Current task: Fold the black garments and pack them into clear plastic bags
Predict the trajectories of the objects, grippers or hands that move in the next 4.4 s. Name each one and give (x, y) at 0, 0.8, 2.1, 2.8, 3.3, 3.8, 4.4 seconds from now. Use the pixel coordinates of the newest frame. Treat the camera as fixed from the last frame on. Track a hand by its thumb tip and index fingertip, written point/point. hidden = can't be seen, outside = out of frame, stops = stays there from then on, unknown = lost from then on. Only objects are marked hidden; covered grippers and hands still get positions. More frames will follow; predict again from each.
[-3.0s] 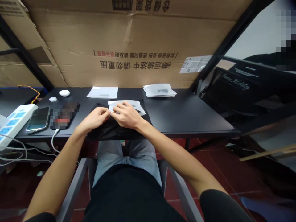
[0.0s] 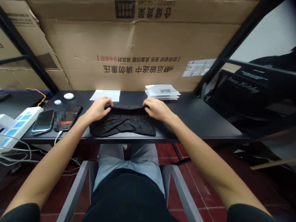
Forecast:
black garment: (123, 121) (124, 125) (123, 118) (131, 120) (130, 118) (138, 118) (136, 119)
left hand: (111, 108)/(112, 107) (100, 139)/(109, 131) (100, 112)/(96, 110) (130, 123)/(130, 110) (121, 120)/(113, 121) (132, 121)/(134, 113) (135, 117)/(129, 118)
right hand: (145, 107)/(142, 107) (155, 133)/(148, 130) (110, 134)/(111, 120) (134, 125)/(127, 121) (134, 126)/(128, 123) (141, 124)/(136, 112) (146, 125)/(138, 119)

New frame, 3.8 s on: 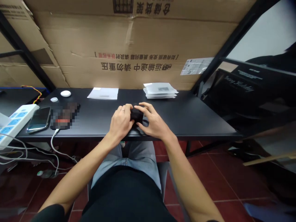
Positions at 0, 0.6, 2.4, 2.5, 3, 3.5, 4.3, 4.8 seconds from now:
black garment: (136, 115) (134, 116) (124, 125) (124, 122) (129, 113) (126, 116) hidden hidden
frosted plastic bag: (103, 93) (103, 93) (131, 111) (129, 110) (128, 106) (127, 111) (121, 110) (127, 109)
left hand: (130, 119)/(133, 110) (133, 115)/(127, 115) (119, 117)/(121, 119) (119, 114)/(120, 117) (119, 113)/(121, 112) (118, 115)/(113, 120) (110, 112)/(103, 118) (116, 108)/(113, 117)
right hand: (139, 122)/(134, 109) (144, 123)/(136, 117) (134, 124)/(121, 122) (135, 121)/(122, 121) (134, 111)/(129, 107) (129, 122)/(126, 121) (142, 116)/(139, 118) (143, 111)/(130, 101)

